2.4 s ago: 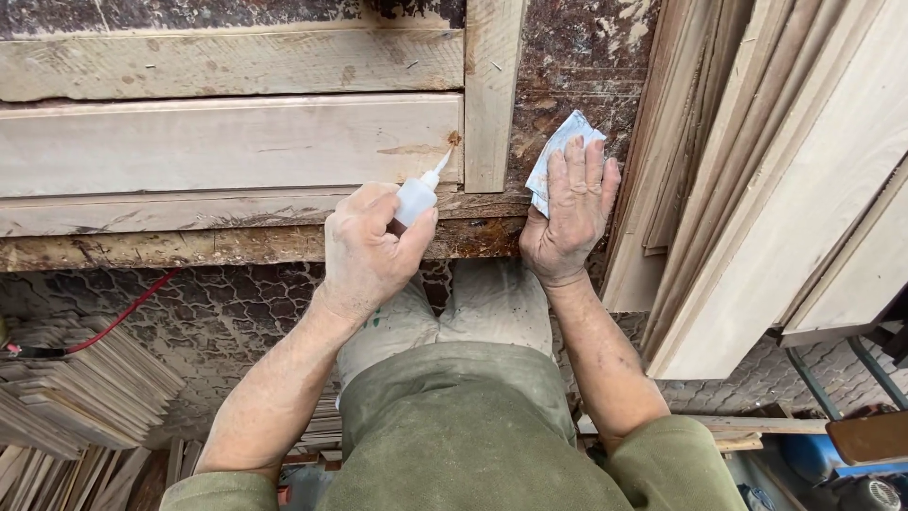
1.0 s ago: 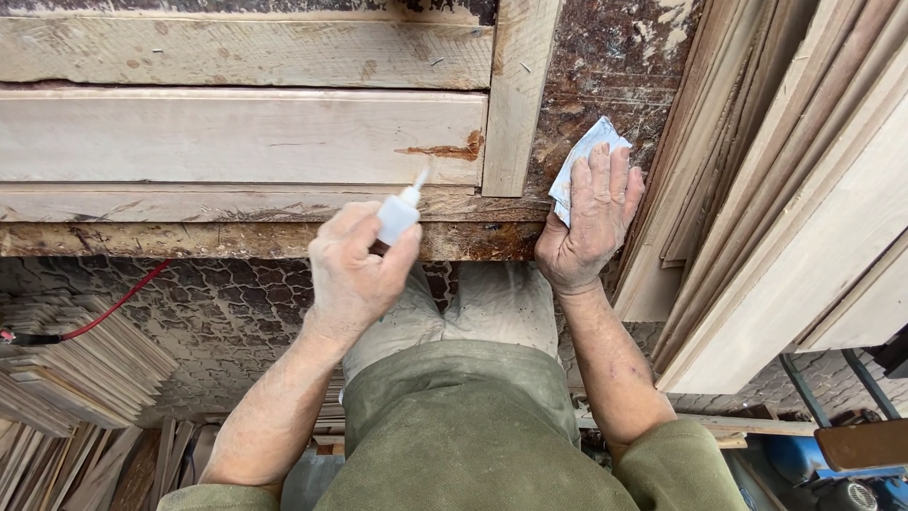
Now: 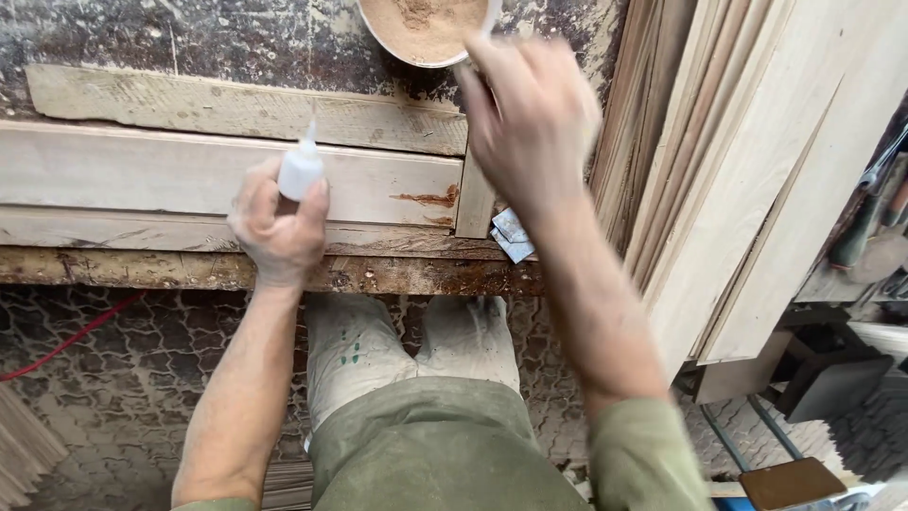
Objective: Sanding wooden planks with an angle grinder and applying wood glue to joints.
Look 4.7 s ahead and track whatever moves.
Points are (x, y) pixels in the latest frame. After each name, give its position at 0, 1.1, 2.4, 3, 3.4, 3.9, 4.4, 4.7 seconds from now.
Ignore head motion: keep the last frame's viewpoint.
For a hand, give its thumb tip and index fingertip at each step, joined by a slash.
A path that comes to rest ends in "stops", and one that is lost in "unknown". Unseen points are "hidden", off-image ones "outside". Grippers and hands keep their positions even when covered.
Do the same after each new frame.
small white glue bottle: (301, 172) (282, 117) (302, 118) (304, 136) (394, 208) (486, 238) (433, 241) (418, 241)
folded light blue sandpaper: (514, 236) (530, 211) (439, 169) (401, 184) (458, 278) (557, 214) stops
left hand: (315, 174)/(302, 188) (319, 159)/(304, 170) (322, 179)/(282, 170) (313, 171)/(295, 172) (375, 212)/(360, 204) (426, 233)/(393, 252) (404, 233)/(374, 256) (397, 236)/(372, 257)
right hand: (462, 55)/(470, 39) (500, 234)/(530, 194) (437, 217)/(429, 175) (419, 215)/(379, 185) (473, 286)/(455, 272) (518, 227)/(523, 197) stops

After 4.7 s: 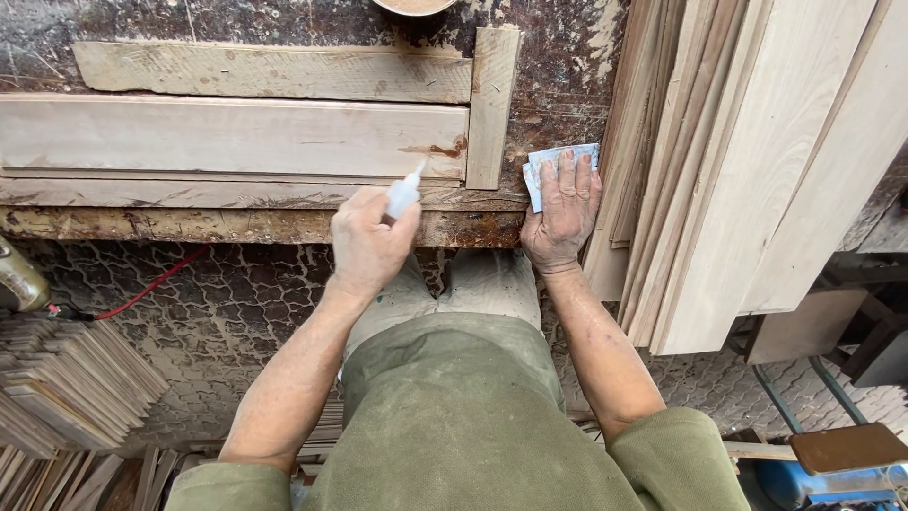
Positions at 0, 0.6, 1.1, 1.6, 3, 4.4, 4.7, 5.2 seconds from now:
small white glue bottle: (403, 196) (363, 211) (367, 263) (533, 185) (576, 160) stops
folded light blue sandpaper: (562, 173) (558, 167) (572, 97) stops
angle grinder with yellow sanding pad: (14, 270) (14, 270) (14, 270) (14, 270) outside (350, 250) (402, 247) (389, 250)
left hand: (416, 207)/(393, 229) (385, 218)/(365, 232) (391, 274)/(377, 253) (329, 303)/(325, 278) outside (376, 275)/(313, 235) (420, 270)/(370, 228) (408, 273)/(355, 236)
right hand: (537, 196)/(545, 163) (527, 192)/(542, 156) (429, 233)/(444, 204) (504, 178)/(533, 163) (59, 403)/(71, 342) (479, 222)/(527, 187) (472, 219)/(524, 178) (476, 216)/(528, 177)

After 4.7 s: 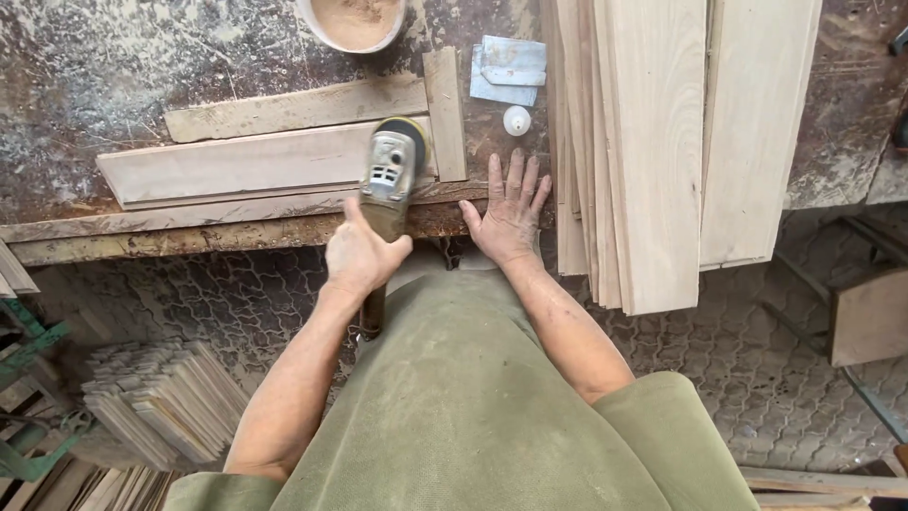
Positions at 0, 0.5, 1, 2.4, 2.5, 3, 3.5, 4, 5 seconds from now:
angle grinder with yellow sanding pad: (383, 213) (369, 214) (363, 208) (408, 197) (444, 197) (211, 236) (384, 209) (310, 221) (297, 241)
left hand: (406, 238)/(364, 207) (397, 243)/(353, 215) (386, 232)/(336, 203) (373, 248)/(345, 212) (393, 250)/(372, 211) (181, 264)/(144, 261) (349, 262)/(315, 228) (275, 264)/(242, 246) (259, 275)/(231, 259)
right hand: (464, 204)/(495, 156) (466, 201)/(498, 154) (471, 203)/(502, 155) (478, 203)/(506, 155) (480, 205)/(507, 154) (487, 204)/(512, 160) (480, 199)/(506, 152) (493, 199)/(518, 152) (505, 191)/(529, 143)

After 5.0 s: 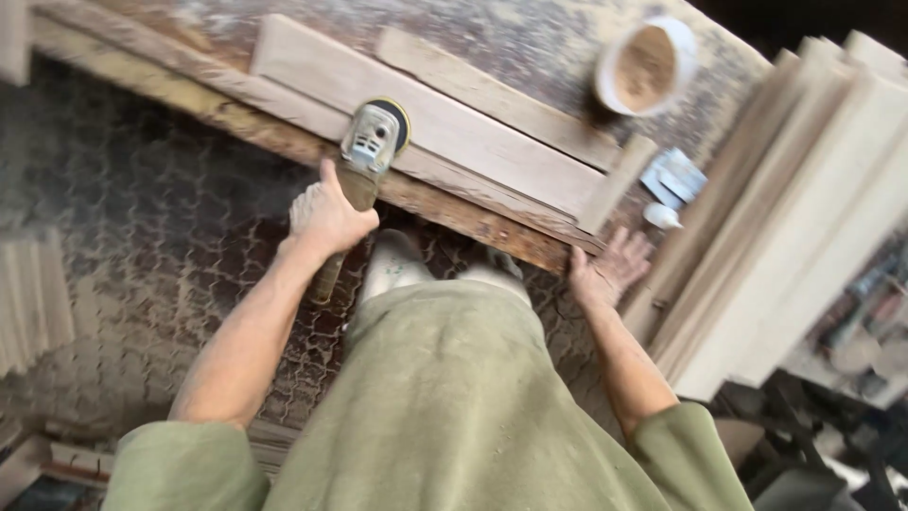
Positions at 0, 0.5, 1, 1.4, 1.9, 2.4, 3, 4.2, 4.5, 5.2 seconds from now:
pale wooden plank: (433, 121) (433, 121) (433, 121) (433, 121) (433, 121) (435, 126) (350, 87) (367, 37) (370, 45) (368, 25)
angle grinder with yellow sanding pad: (355, 185) (526, 234) (281, 159) (336, 178) (451, 204) (192, 223) (281, 318) (282, 286) (275, 286) (260, 309)
left hand: (372, 211)/(336, 176) (502, 259)/(495, 219) (303, 189)/(258, 155) (353, 210)/(313, 174) (447, 239)/(420, 202) (222, 226)/(188, 215) (301, 319)/(282, 318) (301, 300)/(273, 298) (295, 301)/(268, 300) (250, 308)/(272, 304)
right hand: (572, 251)/(623, 230) (566, 251)/(617, 230) (574, 256)/(622, 237) (565, 252)/(618, 235) (568, 260)/(607, 237) (493, 156)/(522, 125) (422, 147)/(457, 149) (348, 104)/(344, 24) (346, 111)/(343, 34) (335, 97)/(331, 18)

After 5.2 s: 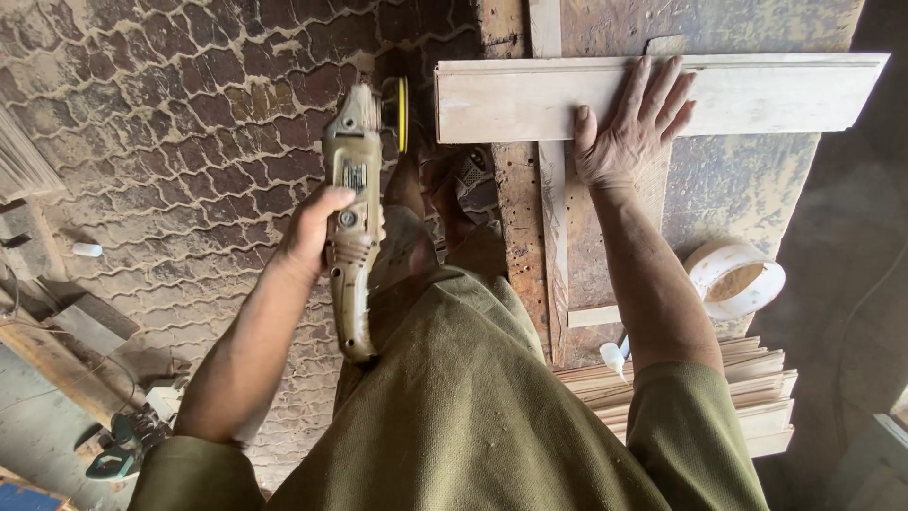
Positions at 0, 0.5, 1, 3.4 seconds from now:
pale wooden plank: (655, 97) (594, 104) (667, 97) hidden
angle grinder with yellow sanding pad: (353, 206) (363, 225) (313, 229) (325, 147)
left hand: (352, 200)/(361, 207) (351, 205)/(382, 212) (292, 212)/(325, 203) (329, 110)/(336, 112)
right hand: (579, 103)/(646, 59) (539, 113)/(598, 61) (615, 155)/(601, 158) (621, 443)/(653, 469)

